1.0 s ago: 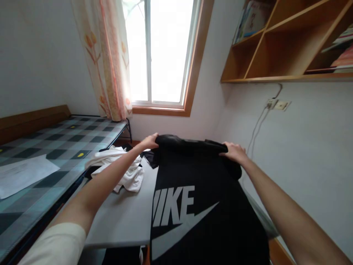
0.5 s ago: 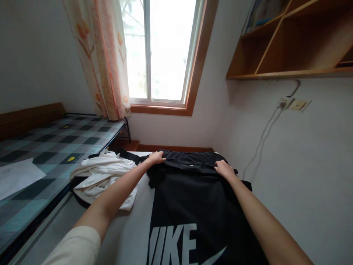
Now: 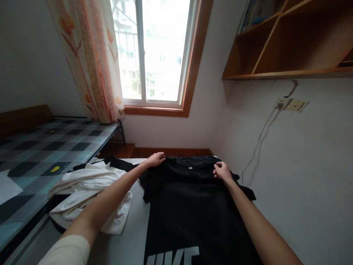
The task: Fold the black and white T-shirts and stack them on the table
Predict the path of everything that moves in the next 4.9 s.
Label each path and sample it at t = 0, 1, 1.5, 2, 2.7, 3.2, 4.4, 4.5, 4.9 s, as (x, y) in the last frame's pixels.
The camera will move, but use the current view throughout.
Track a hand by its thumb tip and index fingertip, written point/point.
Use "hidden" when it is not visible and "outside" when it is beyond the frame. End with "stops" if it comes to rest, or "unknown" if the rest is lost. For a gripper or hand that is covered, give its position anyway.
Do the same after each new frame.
black Nike T-shirt: (193, 217) (186, 202) (192, 202) (196, 203) (194, 206) (194, 206) (207, 229) stops
left hand: (164, 159)/(164, 159) (154, 157)/(152, 153) (156, 164)/(156, 157) (172, 181)/(171, 172) (168, 189)/(169, 180) (153, 217)/(153, 205) outside/(153, 247) outside/(159, 249) (124, 222)/(134, 206)
right hand: (215, 164)/(216, 164) (200, 155)/(200, 151) unknown

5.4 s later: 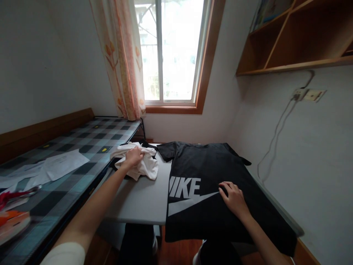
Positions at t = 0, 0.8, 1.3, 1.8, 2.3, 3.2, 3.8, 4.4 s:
white T-shirt: (138, 162) (145, 160) (147, 126) (163, 151) (154, 159) (154, 157) (155, 159) (144, 154)
left hand: (143, 153)/(142, 153) (146, 135)/(141, 135) (164, 105)/(159, 105) (164, 127)/(162, 131) (119, 146)/(117, 139) (139, 128)/(136, 130) (150, 144)/(152, 142) (146, 144)/(146, 143)
right hand: (220, 189)/(219, 186) (220, 189)/(219, 186) (220, 188)/(218, 185) (201, 174)/(200, 172) (183, 160)/(185, 155) (180, 163)/(180, 157) (181, 159)/(179, 158) (167, 160)/(167, 155)

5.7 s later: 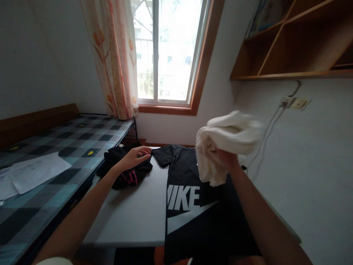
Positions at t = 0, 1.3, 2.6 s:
white T-shirt: (222, 144) (185, 176) (179, 176)
left hand: (150, 155)/(152, 152) (162, 165)/(162, 167) (169, 175)/(170, 175)
right hand: (212, 139)/(215, 133) (212, 165)/(213, 167) (193, 164)/(190, 163)

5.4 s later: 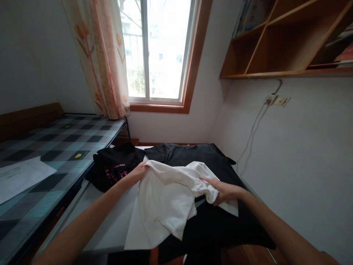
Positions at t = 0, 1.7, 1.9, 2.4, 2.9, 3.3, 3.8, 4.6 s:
white T-shirt: (174, 195) (183, 172) (189, 135) (211, 133) (199, 199) (195, 197) (193, 192) (186, 184)
right hand: (210, 198)/(203, 185) (214, 158)/(212, 154) (230, 124)/(231, 116) (266, 121)/(274, 107) (232, 167)/(228, 157) (209, 155)/(207, 149) (209, 147)/(208, 148) (199, 148)/(201, 146)

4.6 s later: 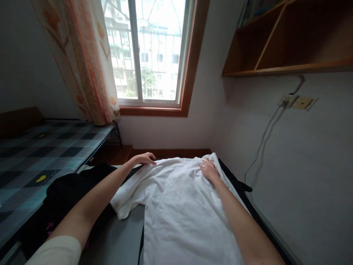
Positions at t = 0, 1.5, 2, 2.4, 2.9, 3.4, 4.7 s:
white T-shirt: (185, 212) (194, 217) (196, 221) (196, 221) (203, 239) (208, 264) outside
left hand: (156, 165)/(155, 161) (132, 171)/(133, 169) (134, 185)/(138, 179) (149, 238)/(149, 231) outside outside outside/(165, 255)
right hand: (200, 165)/(202, 161) (225, 175)/(225, 171) (227, 188)/(228, 179) (250, 220)/(248, 212) outside outside (202, 211)/(200, 207)

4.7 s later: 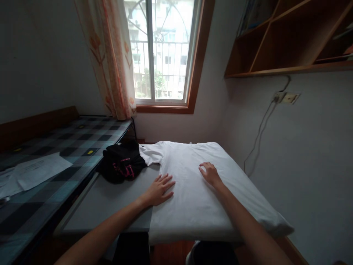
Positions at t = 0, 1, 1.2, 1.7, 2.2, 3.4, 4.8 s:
black T-shirt with pink print: (121, 162) (124, 163) (117, 156) (128, 164) (132, 166) (144, 174) (148, 175)
left hand: (173, 195)/(176, 184) (122, 152)/(122, 152) (98, 129)/(100, 128) (136, 144)/(141, 141) (119, 171)/(120, 158) (121, 182)/(130, 167) (106, 178)/(116, 163)
right hand: (200, 168)/(199, 167) (192, 166)/(191, 165) (192, 166)/(191, 165) (193, 166)/(191, 165) (157, 166)/(157, 156) (169, 163)/(170, 158) (164, 158)/(164, 154)

